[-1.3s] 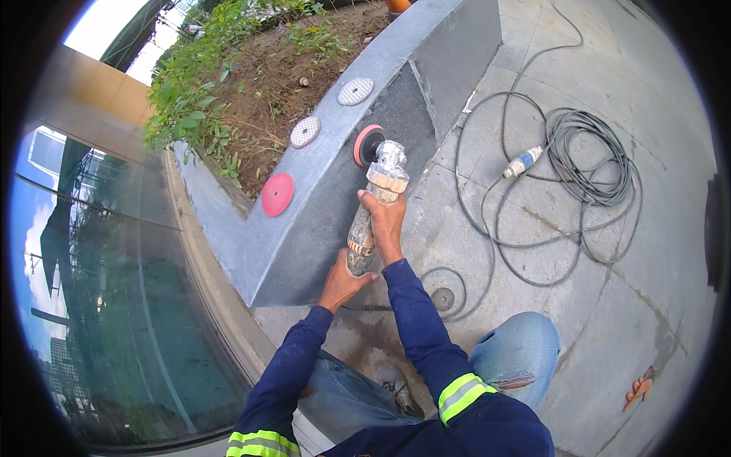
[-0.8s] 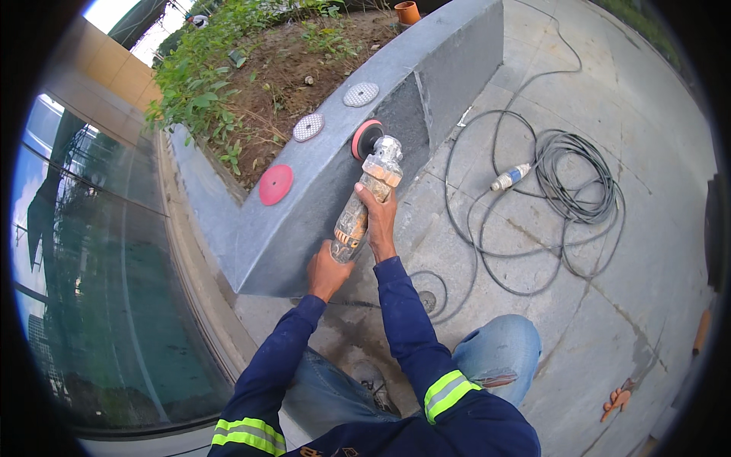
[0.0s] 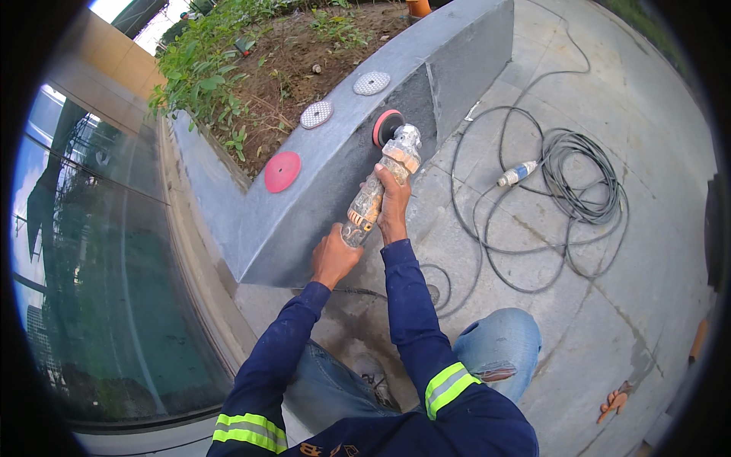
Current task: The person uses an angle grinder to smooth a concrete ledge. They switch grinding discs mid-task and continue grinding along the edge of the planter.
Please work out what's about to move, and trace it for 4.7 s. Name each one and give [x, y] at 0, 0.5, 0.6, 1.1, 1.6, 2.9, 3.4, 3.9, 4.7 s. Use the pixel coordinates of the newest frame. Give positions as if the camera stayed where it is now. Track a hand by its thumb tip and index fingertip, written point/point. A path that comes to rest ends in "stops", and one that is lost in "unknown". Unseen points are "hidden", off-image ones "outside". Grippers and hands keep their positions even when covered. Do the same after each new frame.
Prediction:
angle grinder with red pad: [384, 177] [383, 177] [378, 187] [373, 191] [370, 200] [374, 188] [369, 182] [366, 188] [364, 200]
left hand: [357, 247]/[343, 234] [357, 248]/[342, 235] [356, 257]/[342, 244] [352, 263]/[338, 249] [348, 270]/[334, 258] [353, 263]/[341, 249] [351, 258]/[339, 245] [346, 264]/[334, 250] [348, 275]/[336, 262]
right hand: [378, 168]/[385, 164] [376, 167]/[382, 162] [373, 179]/[379, 173] [366, 185]/[374, 178] [363, 192]/[371, 185] [366, 183]/[375, 174] [362, 174]/[373, 165] [359, 184]/[369, 175] [356, 196]/[366, 186]

